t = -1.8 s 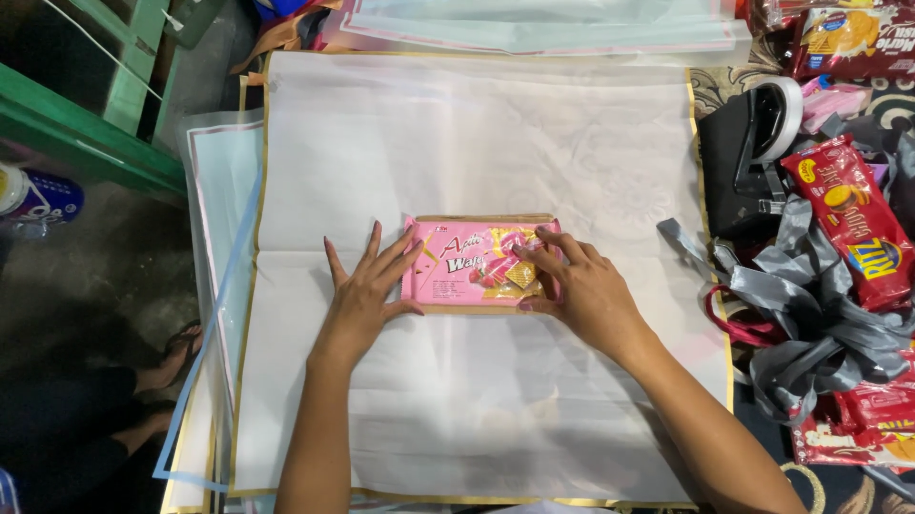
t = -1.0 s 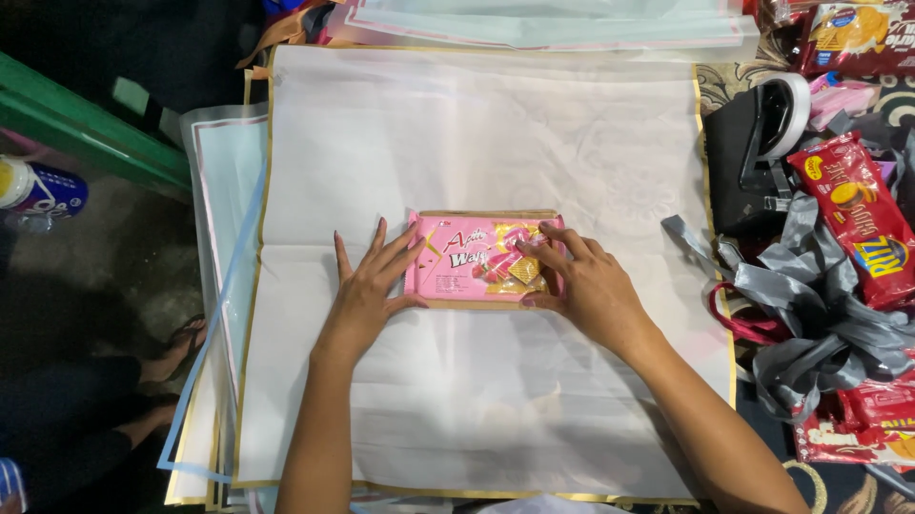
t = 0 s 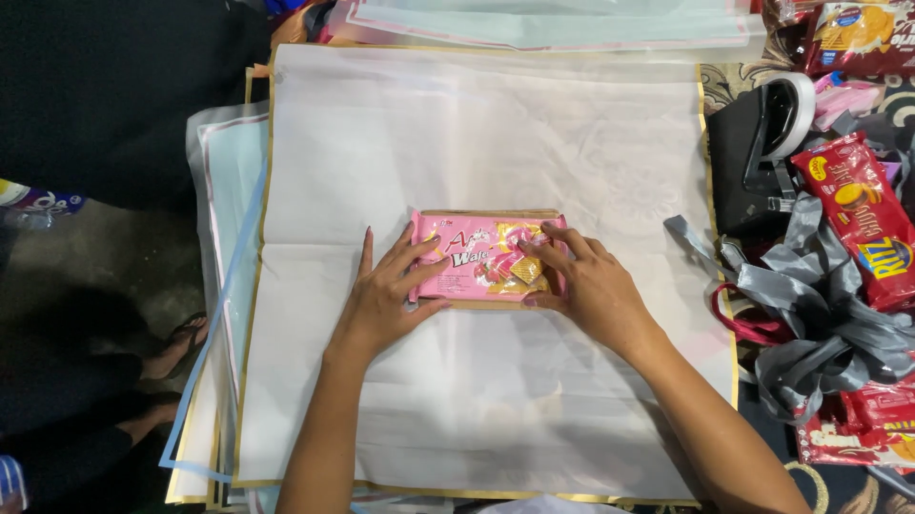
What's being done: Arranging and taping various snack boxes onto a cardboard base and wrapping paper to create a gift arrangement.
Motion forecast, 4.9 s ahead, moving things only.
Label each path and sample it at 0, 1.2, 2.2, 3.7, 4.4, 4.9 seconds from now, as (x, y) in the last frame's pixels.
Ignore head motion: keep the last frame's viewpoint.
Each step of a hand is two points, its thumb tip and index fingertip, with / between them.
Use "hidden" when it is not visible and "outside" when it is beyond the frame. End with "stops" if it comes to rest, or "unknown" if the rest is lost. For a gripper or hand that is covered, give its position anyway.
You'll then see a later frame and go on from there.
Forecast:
left hand: (448, 304)/(450, 267) (456, 304)/(462, 276) (454, 306)/(461, 280) (455, 291)/(462, 270) (461, 292)/(481, 281) (456, 292)/(481, 281)
right hand: (527, 303)/(529, 251) (530, 307)/(528, 250) (534, 306)/(529, 253) (535, 306)/(531, 256) (521, 300)/(517, 266) (522, 301)/(516, 267)

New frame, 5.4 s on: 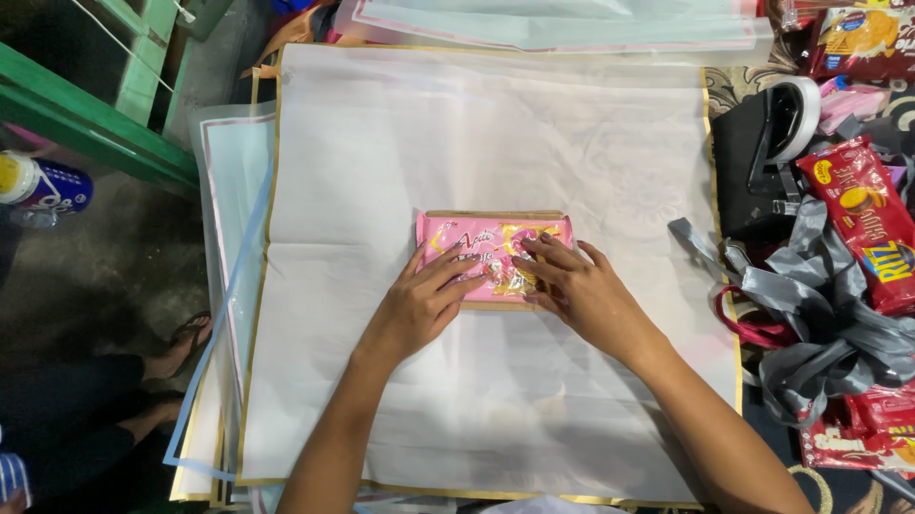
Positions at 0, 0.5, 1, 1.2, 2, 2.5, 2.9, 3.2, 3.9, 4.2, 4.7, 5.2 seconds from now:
red Ritz cracker pack: (865, 226) (865, 226) (865, 226) (865, 226) (865, 226) (865, 226) (865, 226) (860, 208) outside outside stops
red Biskuat biscuit pack: hidden hidden hidden hidden hidden hidden hidden hidden (859, 207) (861, 200) outside outside
left hand: (460, 293)/(485, 282) (460, 291)/(485, 282) (467, 293)/(485, 282) (468, 293)/(485, 281) (464, 289)/(483, 267) (685, 260)/(704, 218) (829, 248)/(870, 204) (797, 256)/(833, 223) (783, 255)/(820, 226) (783, 255)/(819, 230) (782, 253)/(820, 231) (759, 248)/(817, 235)
right hand: (528, 300)/(517, 265) (527, 299)/(518, 265) (528, 300)/(519, 266) (527, 301)/(521, 267) (528, 304)/(521, 272) (737, 237)/(745, 197) outside (878, 230)/(903, 199) outside (878, 203)/(894, 167) outside outside

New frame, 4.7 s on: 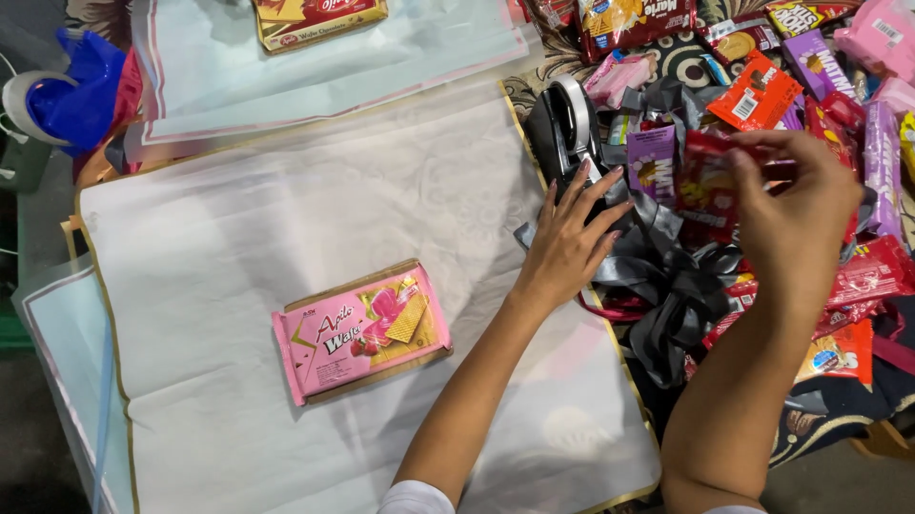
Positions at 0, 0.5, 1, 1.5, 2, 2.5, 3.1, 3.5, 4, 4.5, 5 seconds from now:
red Biskuat biscuit pack: (719, 186) (788, 175) (698, 211) stops
long purple Matmat box: (652, 166) (652, 166) (652, 166) (663, 179) (770, 132) (651, 131) (637, 149) (508, 189) (378, 303) (380, 361) (387, 375)
left hand: (613, 232)/(632, 204) (597, 232)/(633, 208) (629, 252)/(645, 243) (600, 215)/(614, 196) (597, 196)/(600, 174) (567, 181)/(561, 156) (554, 178)/(539, 136) (434, 212)/(398, 168) (332, 335)/(307, 311) (331, 385)/(309, 365) (342, 397)/(328, 391)
right hand: (741, 154)/(737, 141) (711, 153)/(707, 138) (658, 183)/(689, 153) (662, 186)/(677, 172) (781, 131)/(887, 86) (666, 174)/(781, 77) (630, 179)/(736, 92) (537, 208)/(580, 141) (451, 286)/(437, 237) (446, 355)/(438, 336) (445, 361)/(445, 346)

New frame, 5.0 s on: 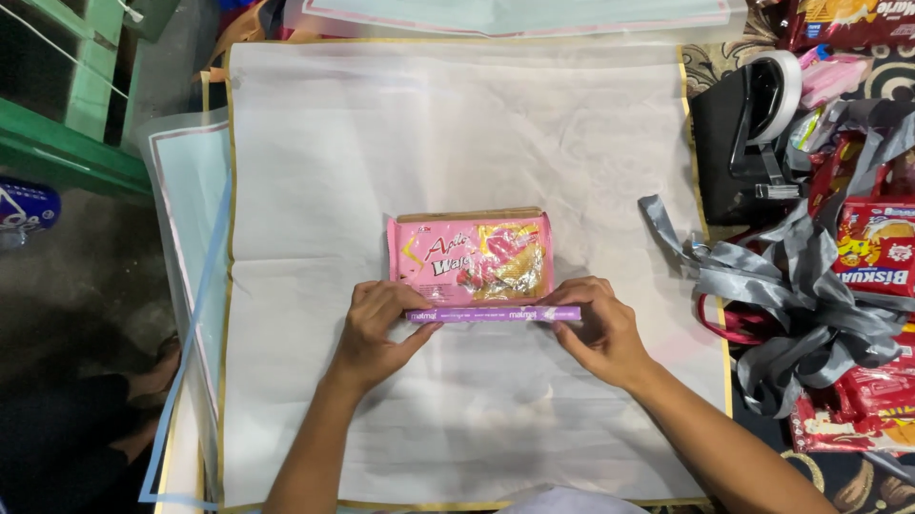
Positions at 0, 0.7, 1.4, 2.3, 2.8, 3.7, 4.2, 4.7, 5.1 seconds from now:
left hand: (434, 322)/(428, 312) (443, 327)/(439, 297) (444, 311)/(436, 299) (471, 311)/(472, 285) (470, 309)/(471, 289) stops
right hand: (551, 319)/(556, 304) (535, 324)/(539, 308) (531, 312)/(531, 298) (532, 312)/(532, 296) (532, 311)/(532, 297) (570, 309)/(559, 281) (815, 181)/(802, 170) (783, 161)/(776, 175) (804, 158)/(793, 173)

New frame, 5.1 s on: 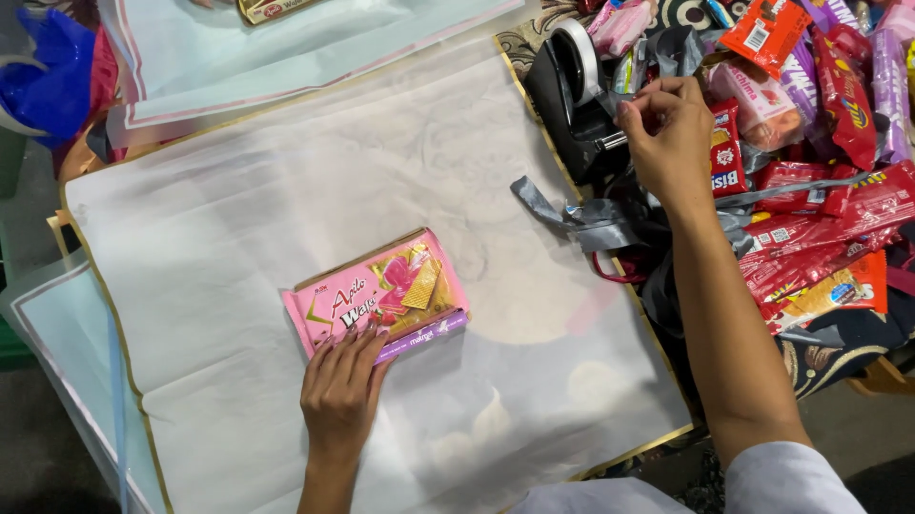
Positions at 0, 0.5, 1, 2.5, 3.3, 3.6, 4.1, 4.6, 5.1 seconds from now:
strip of clear tape: (610, 100) (622, 153) (631, 151) (431, 371) (430, 353) (428, 349) (421, 343) stops
right hand: (621, 103)/(620, 118) (628, 157)/(625, 173) (637, 157)/(635, 170) (434, 373)/(426, 367) (433, 358)/(426, 347) (430, 357)/(423, 346) (435, 353)/(424, 348) (441, 352)/(426, 351) (448, 352)/(430, 352)

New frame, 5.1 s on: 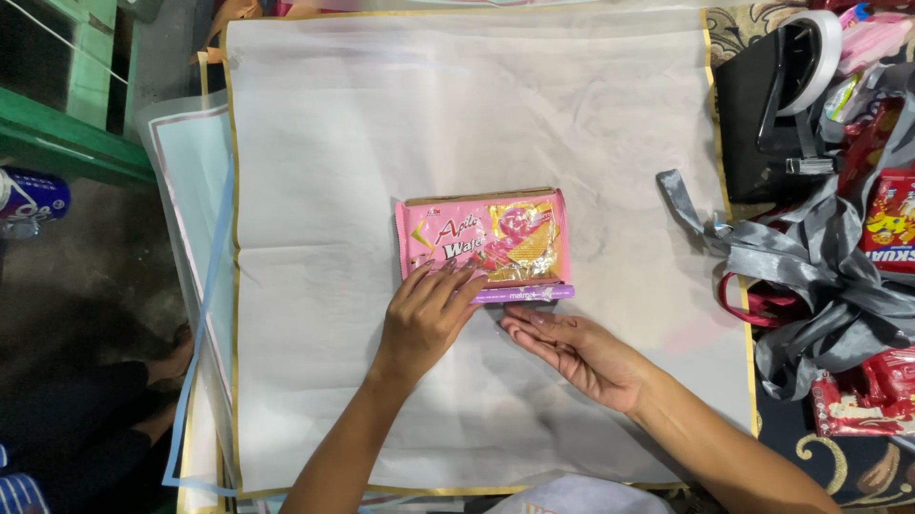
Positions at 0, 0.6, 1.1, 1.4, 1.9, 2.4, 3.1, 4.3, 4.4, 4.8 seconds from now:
left hand: (482, 296)/(485, 278) (480, 298)/(486, 278) (479, 298)/(485, 278) (480, 299)/(486, 279) (481, 299)/(486, 279) (479, 300)/(484, 279) (472, 302)/(471, 280) stops
right hand: (537, 321)/(512, 314) (540, 333)/(515, 326) (542, 326)/(517, 317) (544, 332)/(523, 313) (538, 336)/(516, 321) (546, 304)/(540, 293) (546, 304)/(542, 286) (817, 133)/(809, 145) (814, 133)/(808, 145) (838, 141)/(828, 160)

